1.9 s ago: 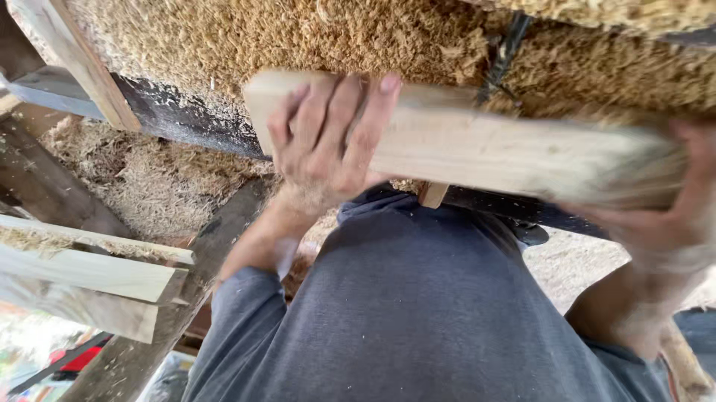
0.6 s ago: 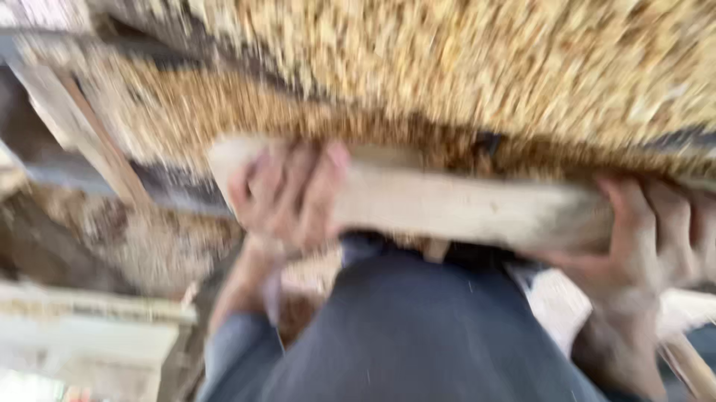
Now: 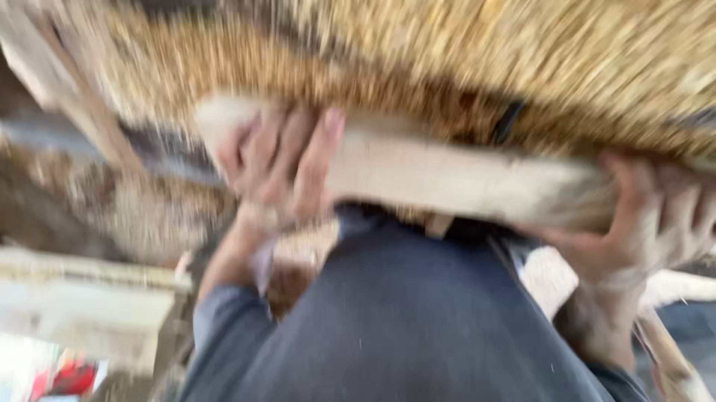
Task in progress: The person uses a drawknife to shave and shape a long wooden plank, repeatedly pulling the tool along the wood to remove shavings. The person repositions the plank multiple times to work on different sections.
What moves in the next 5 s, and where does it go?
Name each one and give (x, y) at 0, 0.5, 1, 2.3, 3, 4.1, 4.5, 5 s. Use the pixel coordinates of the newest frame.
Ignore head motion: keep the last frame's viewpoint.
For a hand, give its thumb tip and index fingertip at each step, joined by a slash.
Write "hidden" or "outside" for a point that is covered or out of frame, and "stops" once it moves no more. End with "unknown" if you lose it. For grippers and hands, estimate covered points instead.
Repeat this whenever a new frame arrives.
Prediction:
long pale wooden plank with mortise slots: (459, 179) (460, 178) (440, 203) (432, 195) (447, 171) (455, 174) (459, 200) (478, 187)
left hand: (354, 171)/(326, 129) (332, 167)/(317, 112) (338, 163)/(311, 106) (323, 164)/(268, 108) (350, 162)/(297, 94) (324, 140)/(332, 105) (347, 168)/(333, 117) (403, 179)/(375, 117)
right hand: (512, 215)/(609, 168) (498, 217)/(583, 170) (504, 209)/(574, 171) (453, 217)/(544, 162) (479, 219)/(561, 153) (536, 225)/(641, 174) (548, 230)/(651, 179) (548, 244)/(644, 180)

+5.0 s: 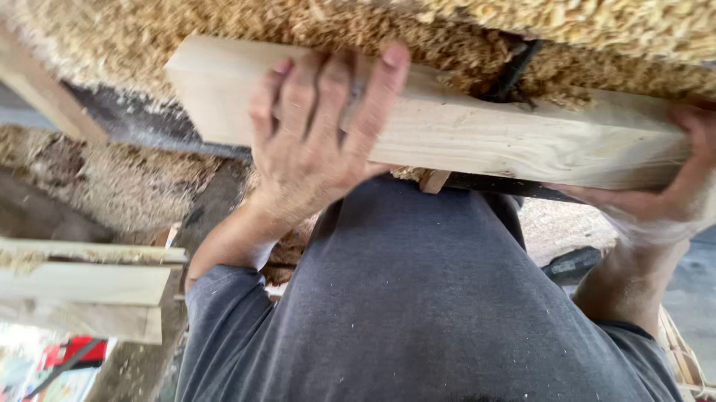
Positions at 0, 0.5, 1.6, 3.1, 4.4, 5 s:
long pale wooden plank with mortise slots: (475, 134) (440, 140) (446, 135) (480, 21) (465, 124) (439, 123)
left hand: (396, 130)/(364, 61) (347, 124)/(305, 48) (370, 130)/(338, 62) (360, 53)/outside (295, 158)/(237, 69) (331, 105)/(288, 74)
right hand: (542, 188)/(646, 117) (505, 179)/(611, 120) (532, 171)/(648, 113) (494, 54)/outside (352, 214)/(340, 193) (587, 137)/(660, 108)

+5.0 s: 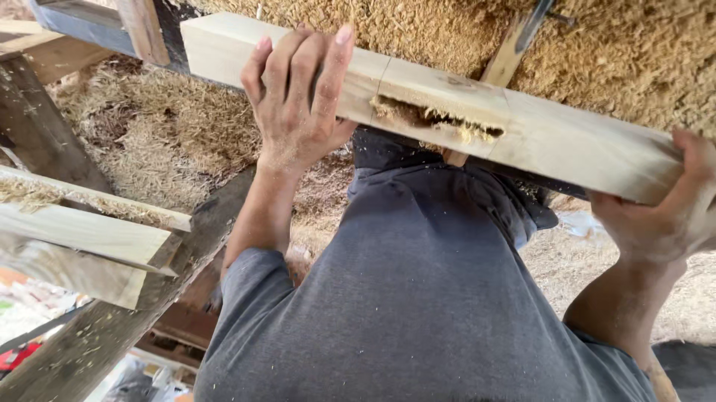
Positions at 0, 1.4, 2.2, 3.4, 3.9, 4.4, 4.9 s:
long pale wooden plank with mortise slots: (464, 112) (463, 119) (463, 108) (459, 132) (451, 150) (457, 134) (466, 150)
left hand: (366, 91)/(339, 30) (359, 101)/(338, 50) (375, 100)/(336, 30) (378, 129)/(331, 51) (375, 121)/(330, 58) (383, 121)/(341, 48) (376, 115)/(353, 70)
right hand: (606, 170)/(679, 134) (604, 203)/(672, 174) (605, 184)/(666, 153) (605, 236)/(624, 233) (612, 232)/(626, 228) (617, 239)/(627, 234) (626, 237)/(645, 234)

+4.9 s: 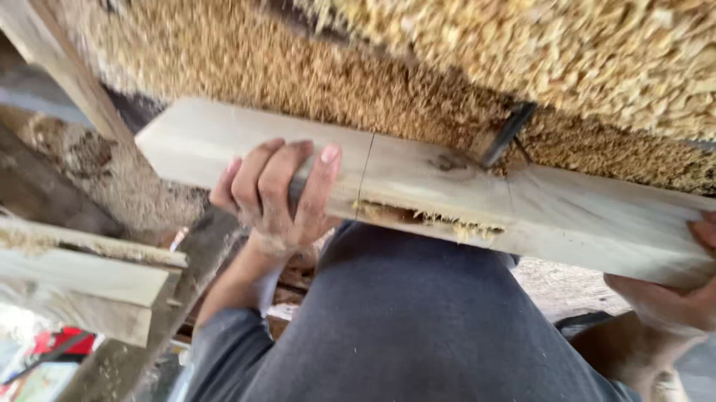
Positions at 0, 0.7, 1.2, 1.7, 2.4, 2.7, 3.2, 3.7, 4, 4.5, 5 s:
long pale wooden plank with mortise slots: (453, 195) (449, 190) (457, 187) (447, 194) (453, 176) (462, 188) (465, 196) (472, 179) (465, 186) (477, 190) (467, 194)
left hand: (356, 176)/(327, 142) (364, 188)/(318, 131) (366, 178)/(327, 128) (370, 200)/(325, 132) (362, 162)/(332, 122) (370, 181)/(340, 147) (379, 195)/(340, 139) (374, 169)/(351, 139) (378, 166)/(358, 135) (365, 162)/(365, 148) (373, 169)/(366, 142)
right hand: (619, 263)/(638, 263) (625, 268)/(642, 263) (637, 252)/(653, 244) outside (703, 234)/(689, 221) (696, 243)/(680, 229) (697, 248)/(681, 231) (698, 241)/(684, 221) (691, 241)/(679, 219) (696, 254)/(683, 225) (709, 251)/(685, 225)

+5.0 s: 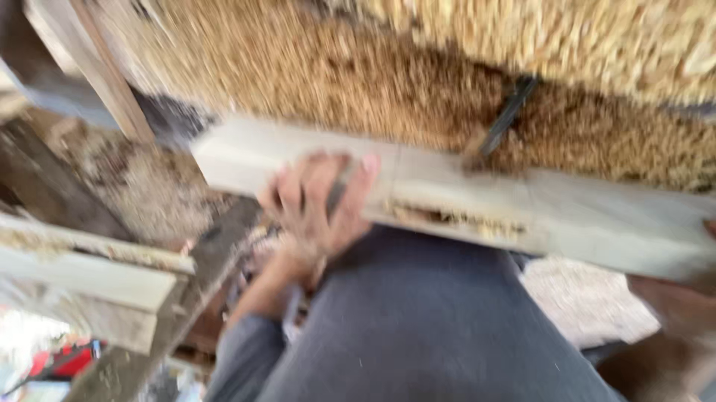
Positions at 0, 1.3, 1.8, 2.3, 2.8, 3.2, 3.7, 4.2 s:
long pale wooden plank with mortise slots: (470, 199) (489, 175) (491, 190) (492, 196) (456, 174) (489, 202) (494, 202) (477, 166)
left hand: (378, 168)/(371, 139) (373, 151)/(349, 134) (371, 162)/(375, 145) (370, 165)/(366, 154) (370, 147)/(352, 133) (383, 164)/(378, 155) (378, 162)/(375, 152) (382, 154)/(364, 126)
right hand: outside/(690, 230) (584, 218)/(669, 201) (587, 221)/(650, 202) (564, 250)/(650, 218) (573, 227)/(638, 205) (579, 249)/(627, 229) (583, 255)/(627, 236) unknown

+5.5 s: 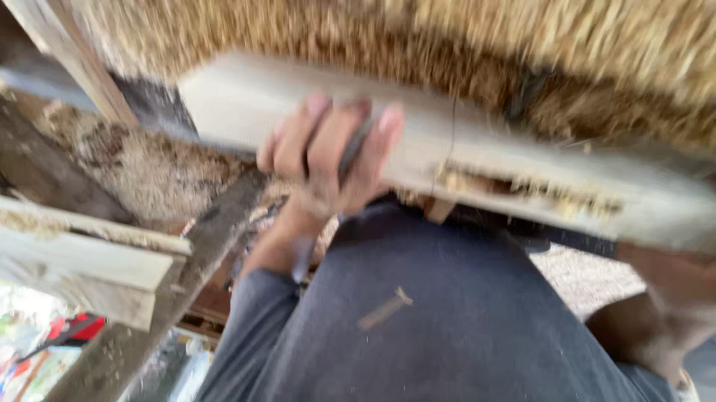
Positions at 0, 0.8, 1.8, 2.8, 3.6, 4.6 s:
long pale wooden plank with mortise slots: (515, 168) (516, 200) (514, 173) (535, 197) (540, 192) (551, 204)
left hand: (407, 141)/(390, 130) (402, 169)/(400, 160) (407, 130)/(404, 119) (384, 143)/(375, 135) (385, 160)/(394, 131) (408, 153)/(414, 137)
right hand: (597, 234)/(663, 213) (605, 243)/(679, 219) (613, 220)/(695, 191) (631, 254)/(694, 234) (635, 234)/(693, 220) (641, 253)/(707, 246)

